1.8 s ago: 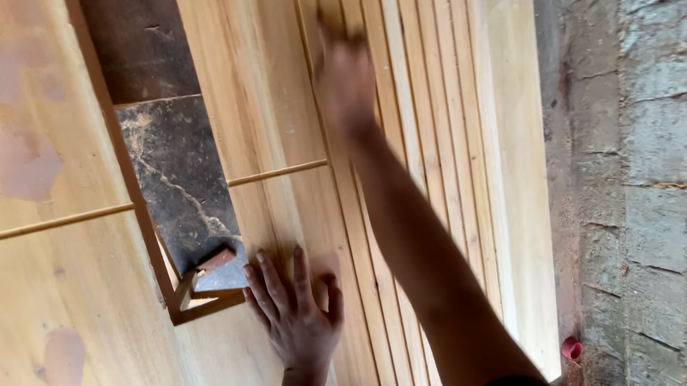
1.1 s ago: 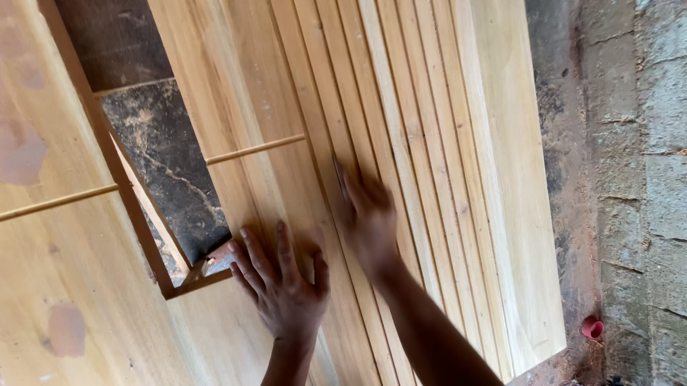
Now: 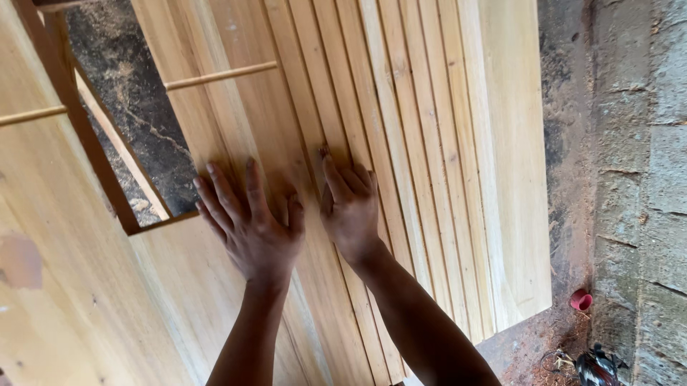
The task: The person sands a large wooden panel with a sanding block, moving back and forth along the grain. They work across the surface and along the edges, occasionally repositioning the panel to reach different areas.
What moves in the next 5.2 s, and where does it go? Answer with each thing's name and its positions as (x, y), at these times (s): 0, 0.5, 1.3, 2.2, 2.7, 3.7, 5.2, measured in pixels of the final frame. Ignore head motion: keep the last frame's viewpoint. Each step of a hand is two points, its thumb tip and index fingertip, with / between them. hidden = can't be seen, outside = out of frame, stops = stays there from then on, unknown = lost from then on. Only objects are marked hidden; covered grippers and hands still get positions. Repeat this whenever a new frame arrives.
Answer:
thin dark red sanding block: (325, 161) (337, 183) (324, 130) (323, 157) (323, 176) (320, 142) (333, 217)
left hand: (294, 193)/(249, 160) (293, 192)/(250, 161) (292, 192)/(251, 160) (290, 187)/(243, 156) (282, 186)/(242, 153) stops
right hand: (337, 193)/(329, 170) (349, 204)/(341, 185) (338, 157)/(330, 133) (332, 185)/(326, 162) (327, 176)/(323, 151) (312, 162)/(321, 156) (350, 238)/(344, 217)

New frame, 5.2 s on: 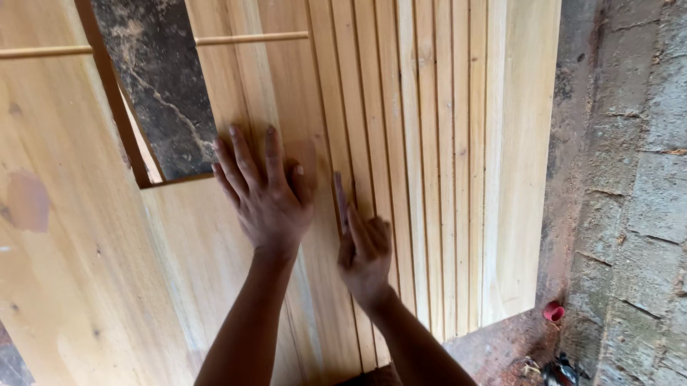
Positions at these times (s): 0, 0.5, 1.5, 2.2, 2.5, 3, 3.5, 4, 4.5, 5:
thin dark red sanding block: (341, 204) (327, 145) hidden hidden (307, 191) hidden hidden hidden hidden (313, 226)
left hand: (295, 167)/(269, 129) (298, 169)/(271, 132) (298, 170)/(294, 165) (298, 172)/(289, 153) (298, 185)/(291, 171) (297, 156)/(290, 138) (295, 84)/(282, 62) (287, 79)/(280, 64) (274, 26)/(265, 6) (307, 220)/(300, 206)
right hand: (355, 226)/(352, 205) (336, 186)/(337, 162) (337, 68)/(353, 32) (340, 76)/(354, 38) (339, 77)/(352, 39) (341, 76)/(354, 38) (338, 79)/(352, 40) (339, 75)/(354, 34) (335, 70)/(353, 30) (336, 69)/(354, 30)

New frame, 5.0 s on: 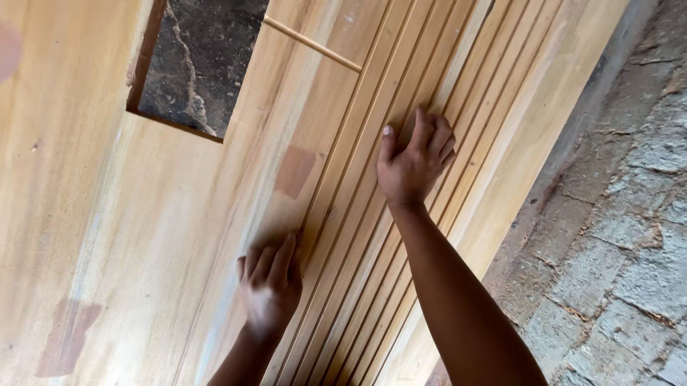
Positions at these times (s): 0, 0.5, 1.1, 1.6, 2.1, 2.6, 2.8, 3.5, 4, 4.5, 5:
thin dark red sanding block: (297, 242) (291, 256) (317, 198) (340, 150) (329, 161) (341, 126) (325, 166) (330, 230) (344, 177) (349, 171) (350, 160)
left hand: (296, 235)/(297, 219) (291, 242)/(294, 228) (323, 166)/(328, 143) (302, 118)/(288, 82) (297, 109)/(298, 73) (300, 106)/(298, 66) (300, 104)/(299, 66) (302, 110)/(303, 69) stops
right hand: (389, 126)/(420, 107) (383, 127)/(413, 109) (386, 129)/(416, 110) (388, 131)/(424, 113) (337, 147)/(346, 127) (340, 136)/(346, 120) (334, 154)/(336, 133) (330, 239)/(337, 221) (351, 173)/(349, 160) (360, 168)/(359, 148) (357, 154)/(356, 140)

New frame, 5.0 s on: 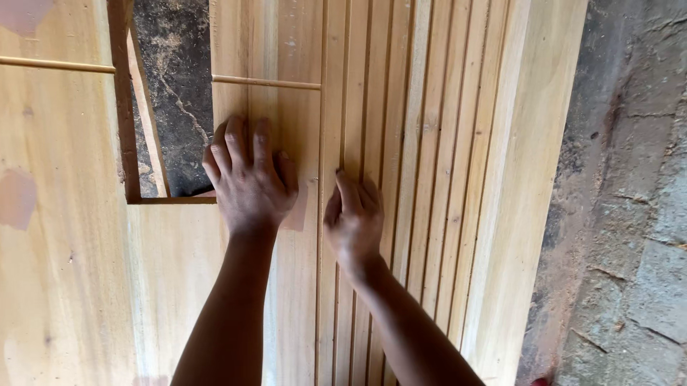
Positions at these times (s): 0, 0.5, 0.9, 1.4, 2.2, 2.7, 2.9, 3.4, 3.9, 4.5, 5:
thin dark red sanding block: (339, 184) (342, 195) (349, 160) hidden hidden hidden hidden hidden hidden (343, 196) (345, 147)
left hand: (280, 156)/(259, 118) (289, 157)/(266, 129) (345, 151)/(343, 154) (346, 146)/(351, 145) (343, 117)/(349, 113) (345, 130)/(350, 131) (346, 110)/(347, 98) (339, 113)/(343, 100) (342, 126)/(347, 117) (341, 191)/(337, 183) (338, 162)/(344, 142)
right hand: (344, 177)/(337, 164) (402, 101)/(440, 72) (400, 103)/(435, 73) stops

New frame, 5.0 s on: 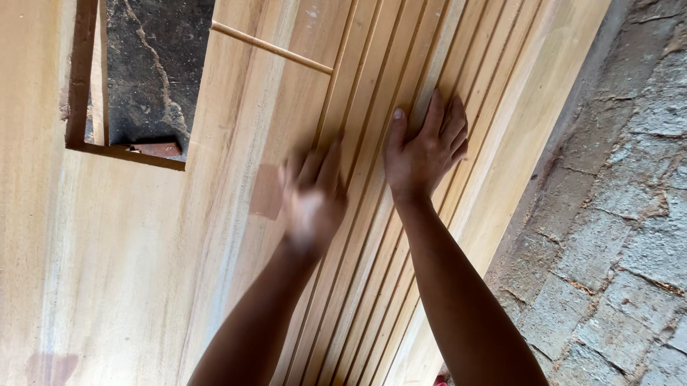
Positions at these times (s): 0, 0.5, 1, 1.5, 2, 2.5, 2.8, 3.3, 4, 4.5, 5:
thin dark red sanding block: (339, 148) (366, 36) (323, 165) (317, 204) (339, 169) (334, 188) (332, 154) (357, 86) hidden hidden hidden
left hand: (326, 160)/(338, 142) (358, 51)/(364, 11) (324, 172)/(322, 154) (270, 159)/(259, 117) (268, 147)/(255, 105) (274, 151)/(259, 118) (334, 155)/(324, 142) (356, 96)/(360, 93) (360, 38)/(365, 31) (364, 28)/(365, 24) (364, 27)/(366, 23)
right hand: (399, 113)/(438, 93) (395, 113)/(435, 90) (390, 110)/(432, 89) (304, 202)/(326, 178) (333, 186)/(341, 163) (359, 164)/(364, 148) (385, 93)/(419, 65) (382, 90)/(416, 60) (382, 89)/(415, 58) (381, 89)/(414, 57) (381, 85)/(415, 53)

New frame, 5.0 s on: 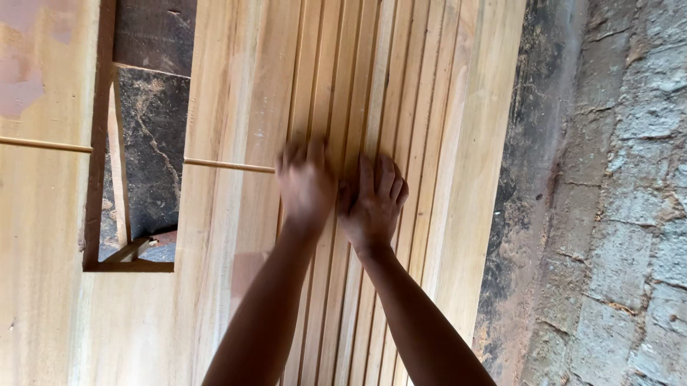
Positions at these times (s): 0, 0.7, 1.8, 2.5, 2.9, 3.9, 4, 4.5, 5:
thin dark red sanding block: hidden (316, 159) (351, 101) (334, 179) (332, 173) (332, 162) (333, 137) (341, 113) (350, 75)
left hand: (322, 144)/(323, 140) (317, 158)/(313, 152) (277, 107)/(238, 64) (269, 115)/(231, 72) stops
right hand: (345, 182)/(366, 154) (340, 183)/(362, 156) (361, 97)/(356, 61) (336, 193)/(335, 169) (328, 203)/(328, 184) (333, 185)/(329, 171) (328, 176)/(331, 160) (336, 143)/(340, 101) (350, 101)/(348, 79)

